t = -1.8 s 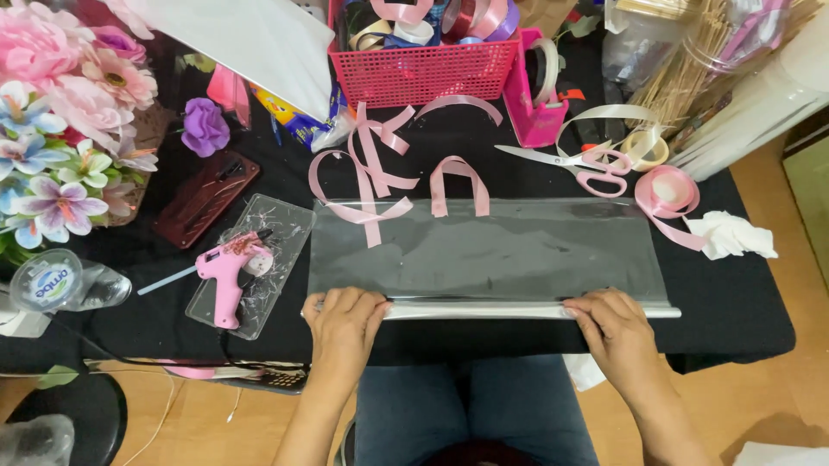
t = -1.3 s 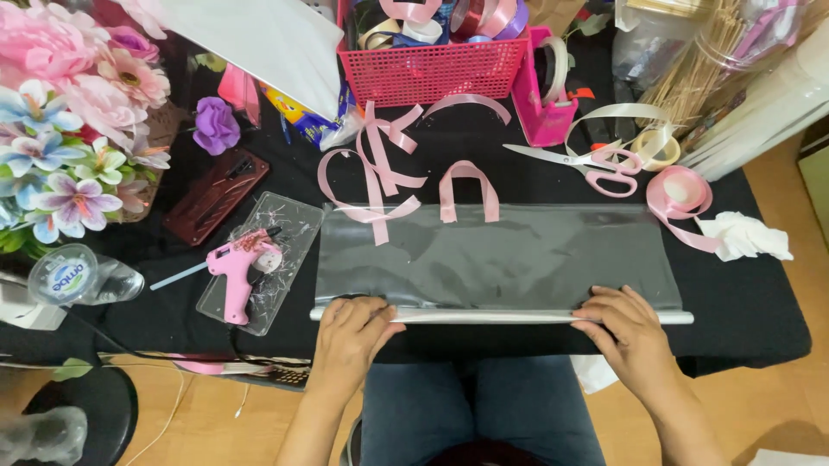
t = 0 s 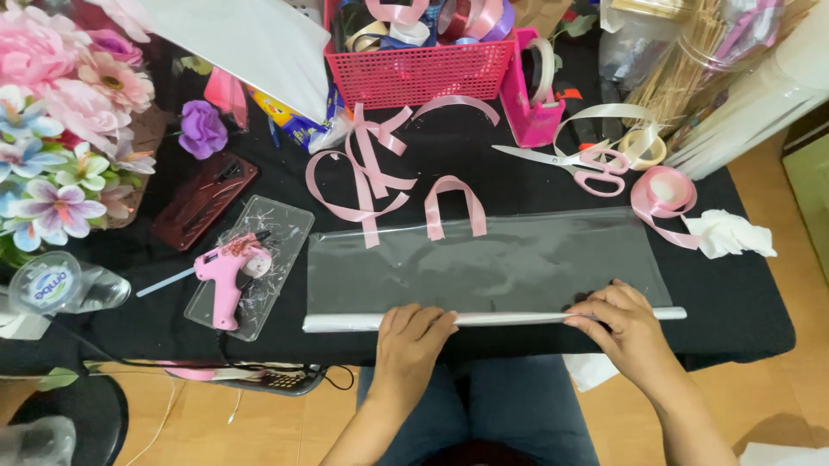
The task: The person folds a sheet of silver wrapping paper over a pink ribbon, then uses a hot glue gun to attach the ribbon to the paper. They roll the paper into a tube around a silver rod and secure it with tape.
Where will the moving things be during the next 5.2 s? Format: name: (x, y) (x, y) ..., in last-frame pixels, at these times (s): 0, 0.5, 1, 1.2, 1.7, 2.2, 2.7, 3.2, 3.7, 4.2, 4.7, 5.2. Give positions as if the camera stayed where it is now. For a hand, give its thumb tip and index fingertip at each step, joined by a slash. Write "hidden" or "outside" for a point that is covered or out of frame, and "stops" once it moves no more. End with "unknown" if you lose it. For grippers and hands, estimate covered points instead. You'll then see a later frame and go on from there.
clear silvery wrapping sheet roll: (492, 290) (490, 290) (492, 291) (490, 291) (492, 293) (492, 293) (490, 285) (486, 279) (485, 270) (484, 261) stops
pink ribbon loop: (453, 199) (453, 203) (466, 204) (465, 205) (461, 216) (466, 224) stops
left hand: (450, 322)/(451, 318) (454, 324)/(451, 318) (455, 321)/(448, 322) (456, 311)/(450, 320) (465, 315)/(460, 324) (472, 319)/(467, 323) (478, 313)/(471, 304) (470, 297)/(467, 273) (473, 296)/(463, 270) (464, 278)/(459, 256) (467, 280)/(458, 257) (452, 268)/(453, 259)
right hand: (572, 324)/(569, 314) (511, 328)/(503, 312) (510, 327)/(511, 321) (514, 319)/(511, 316) (507, 328)/(507, 315) (509, 315)/(506, 304) (509, 295)/(509, 288) (502, 296)/(498, 279) (510, 285)/(510, 266) (509, 273)/(506, 250) (510, 267)/(505, 250) (510, 265)/(505, 248)

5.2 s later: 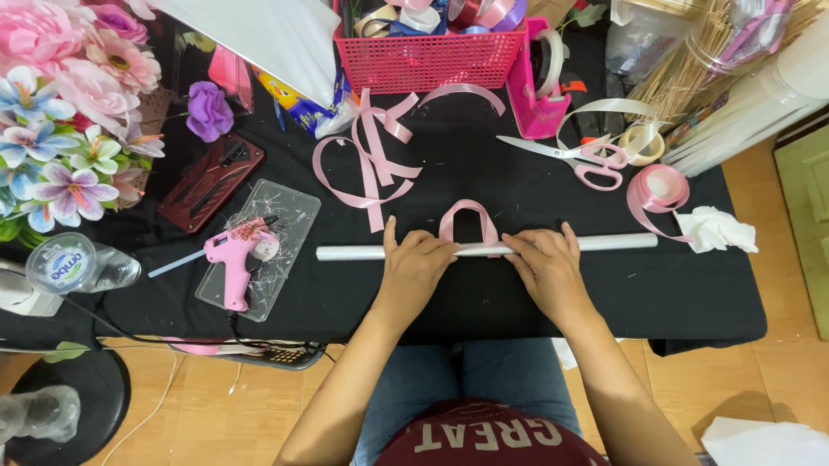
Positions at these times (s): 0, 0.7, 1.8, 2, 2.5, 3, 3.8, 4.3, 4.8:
clear silvery wrapping sheet roll: (486, 249) (487, 272) (438, 266) (426, 279) (464, 231) (506, 280) (435, 267) (409, 271) (419, 275)
pink ribbon loop: (468, 220) (469, 239) (439, 225) (435, 233) (449, 236) (450, 303) (428, 346) (417, 347) (424, 353)
pink tape dispenser: (538, 83) (538, 83) (538, 83) (538, 83) (538, 83) (538, 83) (538, 83) (543, 83) (521, 195)
left hand: (455, 258)/(456, 250) (453, 278)/(454, 276) (505, 270)/(505, 249) (496, 276)/(501, 262) (499, 343)/(507, 320) (470, 251)/(479, 243) (452, 255)/(460, 260) (424, 259)/(435, 262) (432, 266)/(441, 267)
right hand: (510, 257)/(506, 240) (525, 277)/(521, 259) (523, 267)/(519, 260) (520, 285)/(522, 250) (563, 241)/(560, 231) (555, 254)/(552, 258) (546, 163)/(581, 118) (540, 107)/(592, 66) (557, 226)/(613, 167)

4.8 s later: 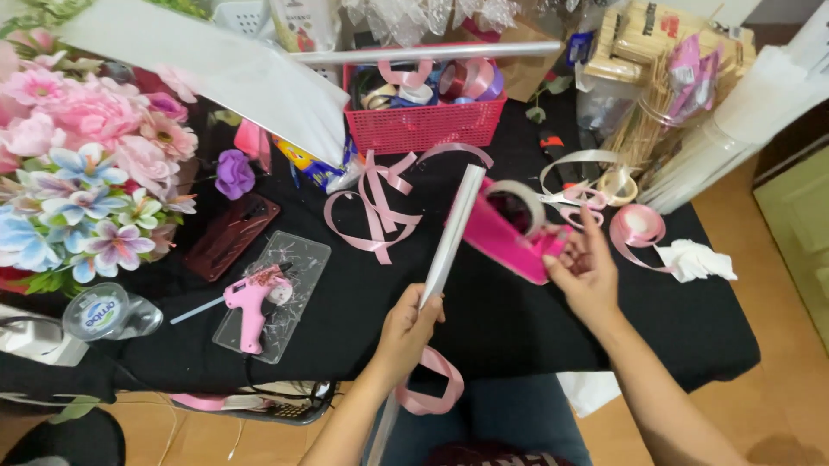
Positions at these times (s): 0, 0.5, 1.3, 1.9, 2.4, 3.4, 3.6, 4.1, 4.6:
clear silvery wrapping sheet roll: (424, 308) (463, 302) (477, 300) (476, 299) (479, 300) (451, 300) (447, 302) (435, 304) (439, 312)
pink ribbon loop: (431, 383) (466, 366) (474, 367) (476, 365) (478, 365) (468, 376) (470, 372) (457, 366) (458, 387)
pink tape dispenser: (512, 233) (494, 254) stops
left hand: (435, 300)/(444, 301) (479, 291)/(483, 292) (497, 292)/(500, 294) (495, 289)/(498, 292) (497, 288)/(498, 291) (456, 286)/(470, 279) (457, 293)/(463, 285) (452, 297)/(445, 286) (449, 307)/(451, 305)
right hand: (547, 260)/(590, 205) (530, 289)/(534, 253) (530, 258)/(532, 265) (545, 269)/(551, 276) (549, 281)/(548, 285) (544, 277)/(550, 262) (487, 293)/(489, 265) (467, 310)/(466, 274) (480, 266)/(477, 270)

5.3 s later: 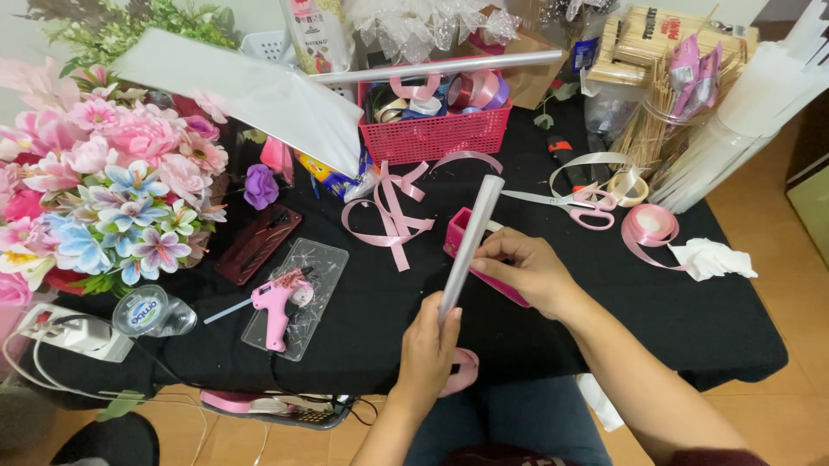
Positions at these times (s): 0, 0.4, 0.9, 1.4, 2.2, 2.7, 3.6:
clear silvery wrapping sheet roll: (444, 317) (455, 318) (466, 321) (349, 264) (369, 262) (354, 268) (414, 274)
pink ribbon loop: (460, 370) (449, 417) (466, 413) (395, 278) (384, 238) (375, 248) (444, 260)
left hand: (455, 313)/(453, 302) (458, 316)/(472, 322) (472, 320)/(483, 324) (309, 232)/(318, 224) (450, 284)/(439, 256) (433, 279)/(430, 283) (495, 291)/(497, 271)
right hand: (475, 264)/(471, 260) (476, 273)/(467, 263) (479, 270)/(469, 263) (480, 331)/(464, 293) (515, 312)/(509, 305) (516, 308)/(520, 313) (532, 266)/(528, 268)

